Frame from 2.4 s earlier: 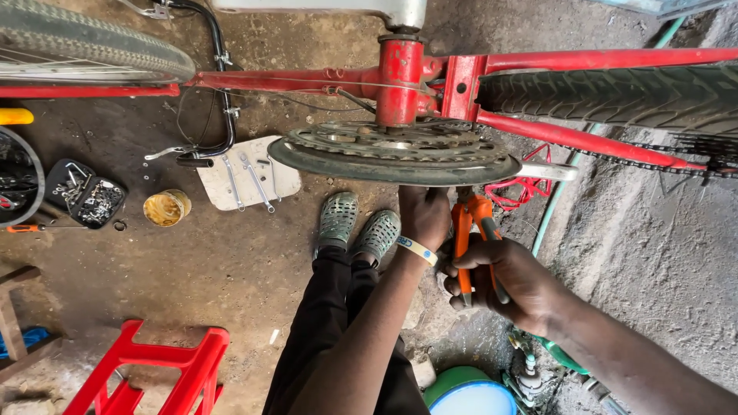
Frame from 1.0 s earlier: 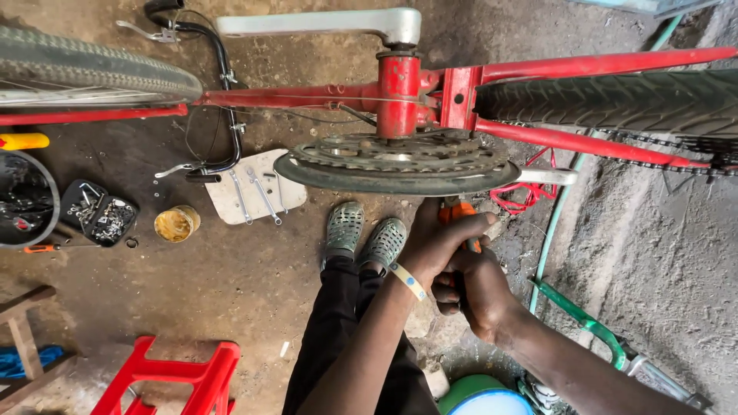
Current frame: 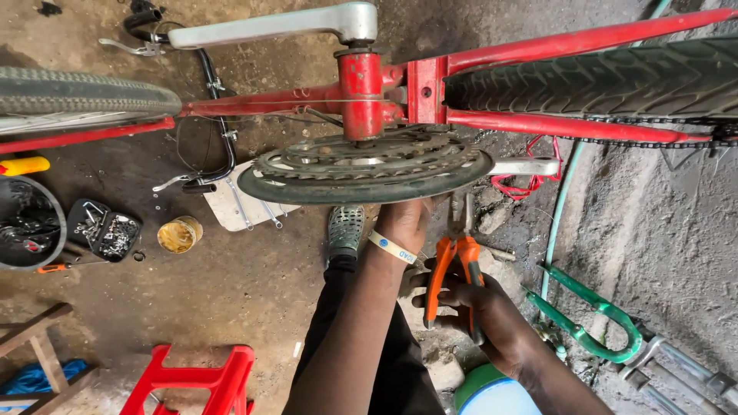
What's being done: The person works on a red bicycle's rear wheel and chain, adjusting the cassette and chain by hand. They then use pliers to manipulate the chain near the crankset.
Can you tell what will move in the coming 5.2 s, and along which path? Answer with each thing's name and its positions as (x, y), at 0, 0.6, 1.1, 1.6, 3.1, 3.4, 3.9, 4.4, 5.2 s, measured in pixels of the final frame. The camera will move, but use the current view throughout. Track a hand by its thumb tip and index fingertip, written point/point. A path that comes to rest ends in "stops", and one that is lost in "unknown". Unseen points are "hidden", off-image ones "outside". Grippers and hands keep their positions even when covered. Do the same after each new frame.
orange-handled pliers: (459, 251) (476, 247) (457, 263) (474, 264) (441, 274) (375, 310) (436, 325) (499, 290) (364, 293)
bicycle chain: (600, 120) (594, 122) (510, 127) (448, 130) (518, 151) (507, 146) (542, 141) (562, 138) hidden
left hand: (471, 168)/(460, 143) (475, 164)/(464, 141) (471, 170)/(462, 162) (465, 175)/(453, 174) (436, 190)/(439, 174) (442, 187)/(433, 175) (438, 177)/(441, 174) (453, 175)/(456, 169) (357, 282)/(355, 275)
right hand: (444, 294)/(424, 275) (462, 296)/(441, 267) (453, 294)/(447, 279) (468, 280)/(468, 271) (446, 295)/(447, 288) (402, 305)/(397, 310) (431, 334)/(422, 296) (476, 309)/(453, 264) (375, 293)/(380, 284)

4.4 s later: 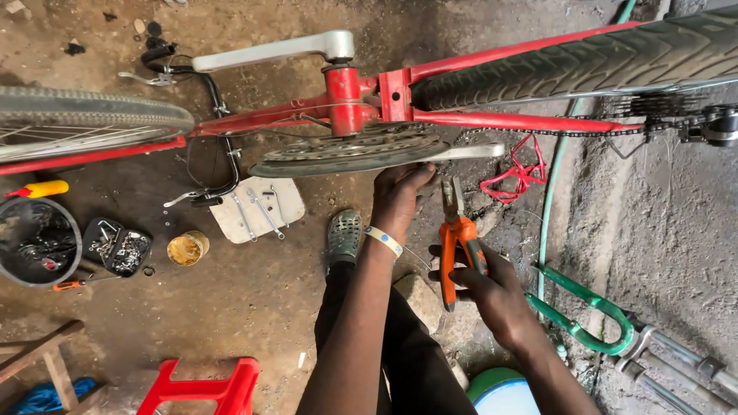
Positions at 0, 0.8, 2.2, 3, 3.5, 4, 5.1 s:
orange-handled pliers: (458, 233) (378, 271) outside outside outside outside outside
left hand: (433, 168)/(436, 162) (358, 274)/(356, 269) outside outside outside outside outside
right hand: (456, 275)/(438, 242) (376, 287)/(380, 281) outside outside outside outside outside

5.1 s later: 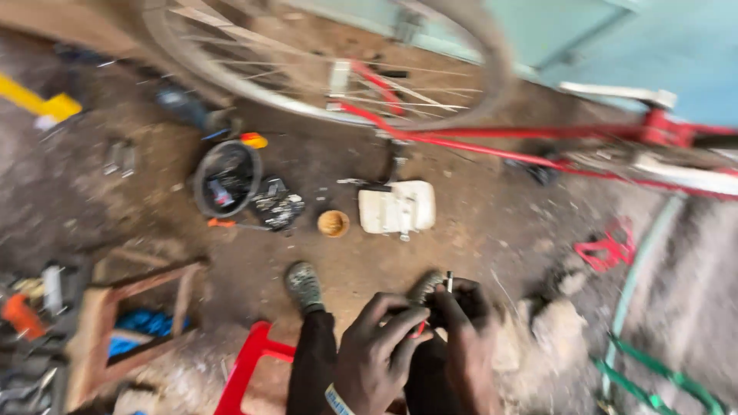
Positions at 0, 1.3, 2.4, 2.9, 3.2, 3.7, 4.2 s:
chain breaker tool with red and black handle: (427, 320) (682, 246) outside outside outside outside (733, 242)
left hand: (423, 326)/(427, 312) (651, 232)/(632, 238) (674, 205)/(673, 210) (687, 203)/(685, 201) (723, 210)/(726, 219) (727, 217)/(729, 228) (713, 222)/(714, 235)
right hand: (439, 291)/(443, 294) (695, 248)/(677, 247) outside outside outside outside/(727, 250) (730, 217)/(710, 215)

